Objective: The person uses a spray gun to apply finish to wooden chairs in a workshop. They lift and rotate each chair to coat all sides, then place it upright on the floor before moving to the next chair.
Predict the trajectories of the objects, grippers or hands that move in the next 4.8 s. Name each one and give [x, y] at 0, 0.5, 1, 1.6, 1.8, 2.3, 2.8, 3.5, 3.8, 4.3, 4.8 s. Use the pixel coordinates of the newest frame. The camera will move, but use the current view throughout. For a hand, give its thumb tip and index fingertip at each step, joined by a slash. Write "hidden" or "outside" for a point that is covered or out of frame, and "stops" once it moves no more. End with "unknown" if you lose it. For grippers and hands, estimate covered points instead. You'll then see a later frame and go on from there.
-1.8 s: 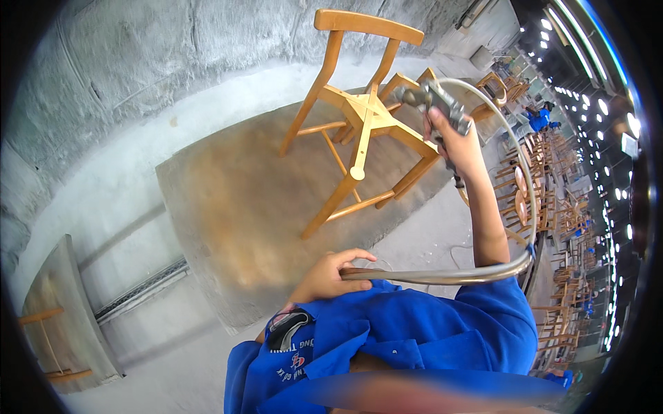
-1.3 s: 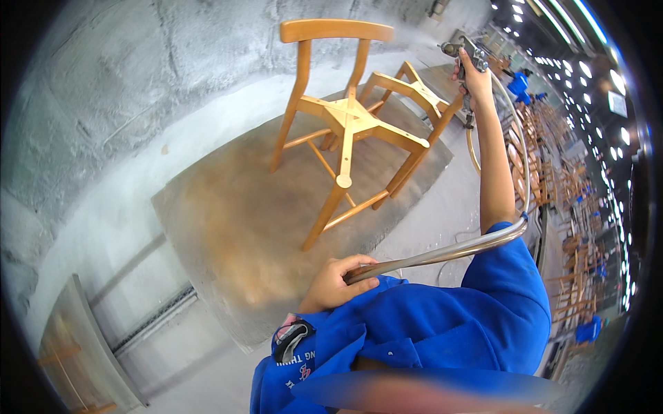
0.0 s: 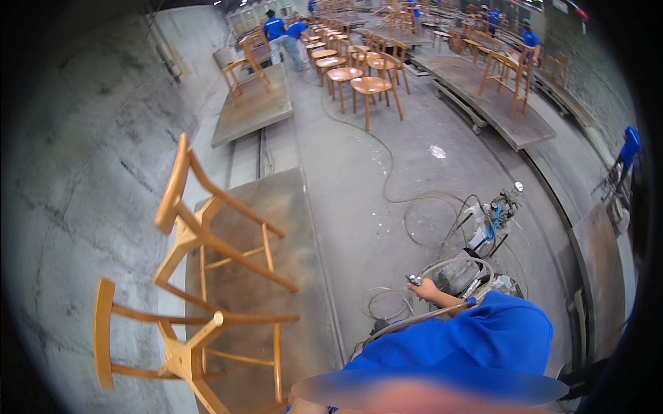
metal spray gun: [414, 282] [404, 250] [361, 208] [314, 171] [296, 165] [224, 162] [251, 159] [301, 169] [272, 202] [303, 214] [242, 201]
wooden chair frame: [202, 233] [202, 233] [216, 242] [216, 230] [198, 228] [192, 232] [190, 244] [188, 264] [187, 265] [187, 275] [182, 277]
translucent spray hoses: [420, 319] [407, 289] [382, 240] [347, 198] [330, 185] [281, 165] [297, 163] [345, 181] [327, 172] [340, 176] [296, 155]
left hand: [344, 350]/[342, 339] [204, 218]/[199, 207] [190, 210]/[177, 213] [133, 231]/[139, 232] [135, 209]/[134, 211] [158, 197]/[170, 209] [130, 220]/[141, 230] [108, 246]/[113, 250] [119, 237]/[119, 242] [110, 241]/[107, 240] [111, 239]/[107, 241]
right hand: [407, 286]/[415, 292] [397, 250]/[402, 263] [358, 194]/[360, 212] [312, 159]/[315, 177] [292, 151]/[294, 169] [224, 148]/[223, 168] [248, 146]/[249, 164] [296, 161]/[303, 177] [270, 193]/[278, 206] [302, 215]/[299, 215] [253, 193]/[239, 194]

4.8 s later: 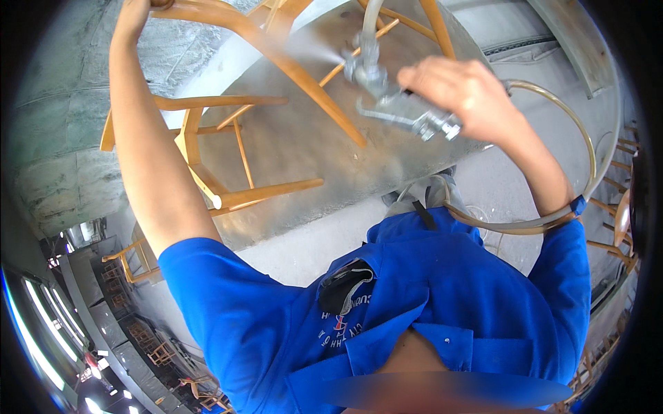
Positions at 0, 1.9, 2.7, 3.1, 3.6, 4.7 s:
metal spray gun: [392, 91] [399, 129] [489, 42] [492, 20] [504, 114] [557, 134]
wooden chair frame: [271, 21] hidden [376, 19] [378, 12] [369, 21] [442, 6]
translucent spray hoses: [513, 227] [405, 194] [498, 206] [518, 138] [504, 175] [541, 234]
right hand: [425, 106]/[404, 80] [400, 115]/[392, 126] [496, 23]/[472, 35] [491, 6]/[482, 18] [508, 99]/[498, 110] [585, 141]/[544, 133]

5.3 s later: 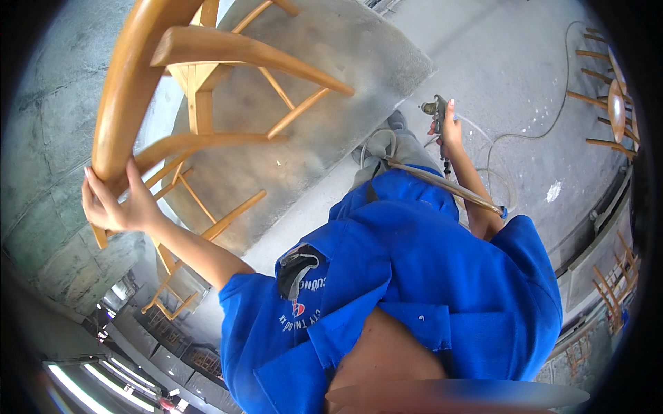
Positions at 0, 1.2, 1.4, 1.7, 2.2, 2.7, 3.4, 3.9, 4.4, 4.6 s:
metal spray gun: [438, 116] [375, 67] [312, 87] [254, 75] [285, 92] [272, 95] [238, 113] [260, 61] [245, 62] [246, 64]
wooden chair frame: [202, 70] [146, 98] [159, 98] [158, 114] [154, 124] [162, 122] [167, 110] [152, 99] [154, 91] [153, 96]
translucent spray hoses: [451, 187] [414, 139] [378, 148] [328, 130] [328, 200] [320, 197] [282, 169] [295, 140] [291, 127] [290, 130]
left hand: [125, 155]/[90, 166] [237, 145]/[216, 157] [215, 139]/[197, 149] [193, 134]/[182, 141] [196, 141]/[187, 143] [212, 146]/[208, 144] [215, 154]/[213, 153] [214, 156]/[212, 154] stops
right hand: [452, 100]/[432, 117] [364, 65]/[369, 78] [305, 93]/[314, 98] [253, 82]/[261, 85] [285, 79]/[281, 95] [264, 90]/[271, 95] [234, 104]/[235, 114] [268, 53]/[257, 64] [255, 47]/[238, 61] [251, 49]/[238, 63]

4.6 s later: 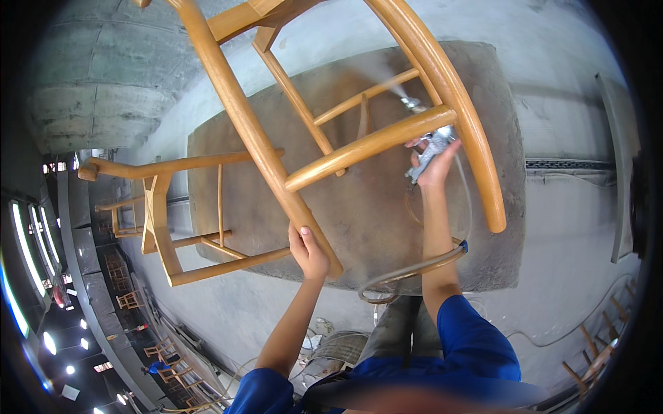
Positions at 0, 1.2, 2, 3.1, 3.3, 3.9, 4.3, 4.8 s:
metal spray gun: [433, 140] [452, 309] hidden [471, 391] [472, 379] [423, 379] outside outside
wooden chair frame: [300, 57] [242, 98] [143, 296] [322, 409] stops
translucent spray hoses: [412, 270] outside outside outside outside outside outside outside
left hand: [302, 227]/[305, 212] [364, 248]/[348, 232] [363, 246]/[323, 217] [373, 378]/[375, 373] [365, 381]/[361, 374] [355, 410]/[345, 401] outside/[353, 404] outside
right hand: [456, 133]/[424, 127] [450, 334]/[439, 302] unknown

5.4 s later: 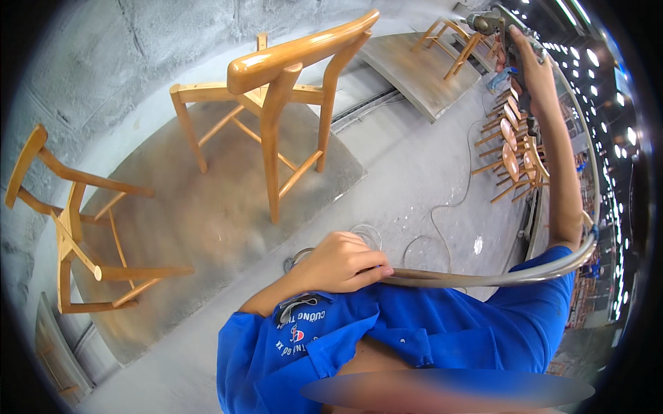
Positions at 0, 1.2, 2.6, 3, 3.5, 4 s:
metal spray gun: [510, 41] [441, 161] [348, 157] [379, 160] [343, 205] [376, 146]
wooden chair frame: [261, 98] [286, 102] [296, 129] stops
translucent spray hoses: [482, 280] [455, 260] [415, 217] [436, 219] [400, 241] [427, 241]
left hand: [386, 265]/[379, 260] [365, 60]/[331, 19] [375, 240]/[361, 250] [390, 240]/[376, 248] [369, 245]/[356, 258] [361, 254]/[349, 259]
right hand: [511, 31]/[497, 41] [457, 163]/[431, 160] [345, 156]/[345, 167] [381, 153]/[373, 169] [338, 197]/[337, 208] [373, 152]/[368, 158]

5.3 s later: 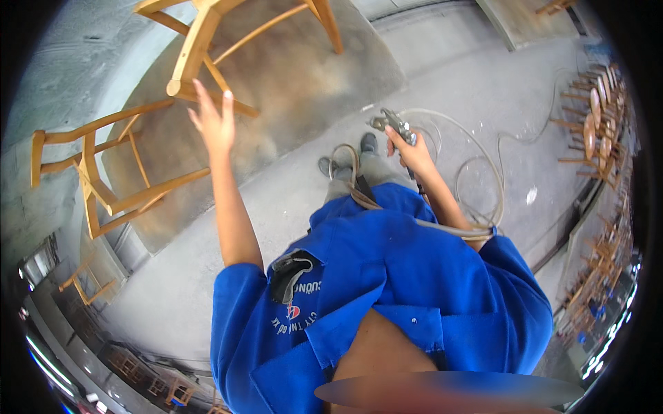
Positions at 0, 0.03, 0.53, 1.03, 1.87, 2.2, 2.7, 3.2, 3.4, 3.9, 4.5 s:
metal spray gun: [397, 127] [397, 126] [410, 125] [404, 116] [439, 102] [400, 135] [376, 139] [354, 110] [346, 122] [322, 139] [248, 160]
wooden chair frame: [223, 16] [223, 16] [213, 15] [242, 18] [232, 16] [232, 19] [221, 35] [208, 66] stops
translucent spray hoses: [445, 230] [446, 227] [467, 231] [463, 197] [406, 237] [369, 192] [360, 221] [380, 216] [394, 231] [330, 216] [295, 237]
left hand: [227, 92]/[202, 81] [228, 94]/[204, 82] [162, 37]/[156, 39] [265, 116]/[245, 90] [147, 28]/[146, 26] [181, 17]/[176, 12] [183, 60]/[164, 53] [312, 154]/[319, 145] [322, 206]/[331, 196] [277, 236]/[272, 228] [244, 228]/[242, 229]
right hand: [387, 128]/[390, 141] [388, 127]/[391, 140] [403, 131]/[404, 140] [396, 118]/[399, 129] [480, 110]/[426, 96] [425, 130]/[397, 127] [384, 129]/[371, 143] [356, 105]/[354, 121] [355, 109]/[339, 124] [327, 119]/[315, 136] [241, 172]/[257, 157]

